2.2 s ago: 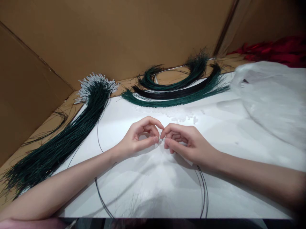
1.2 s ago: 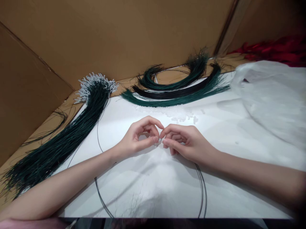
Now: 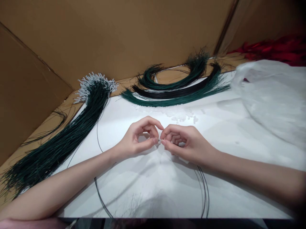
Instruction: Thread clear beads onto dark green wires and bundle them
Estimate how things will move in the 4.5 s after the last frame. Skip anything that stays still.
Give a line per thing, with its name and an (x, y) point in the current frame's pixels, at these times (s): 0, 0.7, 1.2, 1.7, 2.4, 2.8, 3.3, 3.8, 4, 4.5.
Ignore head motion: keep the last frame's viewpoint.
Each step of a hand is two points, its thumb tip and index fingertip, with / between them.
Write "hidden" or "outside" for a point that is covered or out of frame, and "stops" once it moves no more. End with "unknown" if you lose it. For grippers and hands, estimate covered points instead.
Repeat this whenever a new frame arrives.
left hand: (159, 141)/(162, 131) (158, 132)/(160, 127) (159, 131)/(162, 127) (162, 132)/(161, 137) (162, 134)/(157, 147) (162, 133)/(158, 147) (163, 134)/(155, 146) (162, 134)/(155, 147) (162, 134)/(151, 146) (160, 131)/(150, 144)
right hand: (163, 144)/(163, 144) (162, 142)/(163, 142) (163, 138)/(164, 138) (162, 140)/(164, 140) (163, 141)/(164, 138) (163, 141)/(164, 131) (162, 143)/(163, 131) (167, 129)/(163, 131) (168, 130)/(163, 131) (167, 138)/(165, 131)

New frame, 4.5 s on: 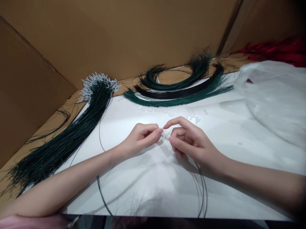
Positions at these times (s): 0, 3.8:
right hand: (170, 138)/(168, 131) (89, 204)/(81, 205)

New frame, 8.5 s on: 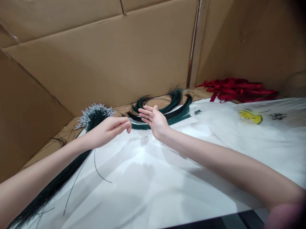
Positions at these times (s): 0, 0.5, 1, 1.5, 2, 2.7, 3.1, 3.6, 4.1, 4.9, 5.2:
dark green wire strands: (151, 117) (125, 171) (123, 197) (122, 201) (130, 215) (128, 206) (130, 217) (131, 217) (133, 226) (141, 206) (164, 211)
left hand: (130, 124)/(127, 133) (120, 152)/(126, 152) (137, 131)/(136, 138) (126, 133)/(123, 143) (146, 156)/(145, 159) (138, 144)/(136, 147) (132, 138)/(133, 138) (141, 145)/(138, 149) (146, 152)/(143, 157) (149, 139)/(150, 149) (188, 150)/(188, 149)
right hand: (155, 105)/(146, 107) (137, 124)/(141, 139) (140, 159)/(144, 180) (144, 157)/(136, 179) (143, 160)/(144, 184) (145, 154)/(149, 171) (149, 152)/(148, 164) (147, 156)/(147, 167) (147, 155)/(148, 167) (153, 164)/(158, 171) (154, 197)/(160, 196)

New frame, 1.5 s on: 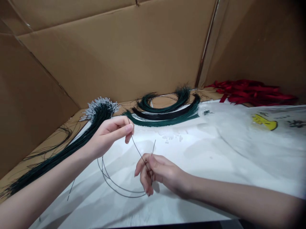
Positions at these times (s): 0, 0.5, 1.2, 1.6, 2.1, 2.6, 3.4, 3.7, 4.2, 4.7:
dark green wire strands: (125, 193) (133, 207) (131, 199) (132, 209) (132, 209) (135, 218) (143, 200) (165, 208) (171, 207) (144, 212)
small clear beads: hidden hidden hidden hidden hidden hidden hidden hidden (213, 158) (162, 138)
left hand: (133, 127)/(129, 137) (150, 152)/(149, 155) (144, 140)/(141, 142) (138, 133)/(138, 133) (146, 140)/(143, 144) (151, 148)/(146, 153) (154, 136)/(154, 146) (194, 151)/(193, 149) (217, 158)/(213, 158) (164, 136)/(161, 137)
right hand: (150, 152)/(139, 174) (147, 156)/(147, 179) (150, 150)/(153, 167) (154, 149)/(152, 160) (152, 152)/(150, 164) (151, 151)/(151, 163) (156, 161)/(161, 168) (157, 193)/(163, 193) (157, 189)/(161, 192) (161, 155)/(163, 161)

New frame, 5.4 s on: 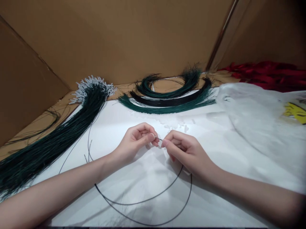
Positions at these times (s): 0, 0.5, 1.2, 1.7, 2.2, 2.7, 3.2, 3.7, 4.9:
left hand: (156, 135)/(154, 137) (158, 137)/(156, 135) (158, 136)/(158, 137) (159, 139)/(159, 138) (162, 141)/(160, 141) (161, 141)/(159, 141) (161, 141)/(159, 140) (161, 140)/(158, 140) (160, 141)/(156, 136)
right hand: (163, 140)/(165, 149) (164, 141)/(165, 147) (164, 140)/(165, 147) (165, 139)/(165, 147) (165, 139)/(167, 148) (166, 139)/(169, 148) (167, 137)/(172, 146) (167, 137)/(172, 146) (165, 141)/(168, 147)

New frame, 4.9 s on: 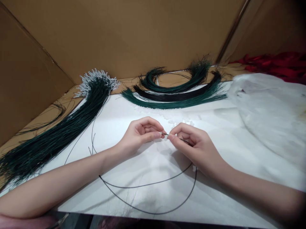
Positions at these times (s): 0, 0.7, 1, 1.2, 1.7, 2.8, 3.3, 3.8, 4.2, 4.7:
left hand: (164, 136)/(160, 130) (163, 137)/(160, 131) (165, 140)/(160, 131) (165, 139)/(160, 131) (164, 139)/(159, 133) (165, 142)/(160, 132) stops

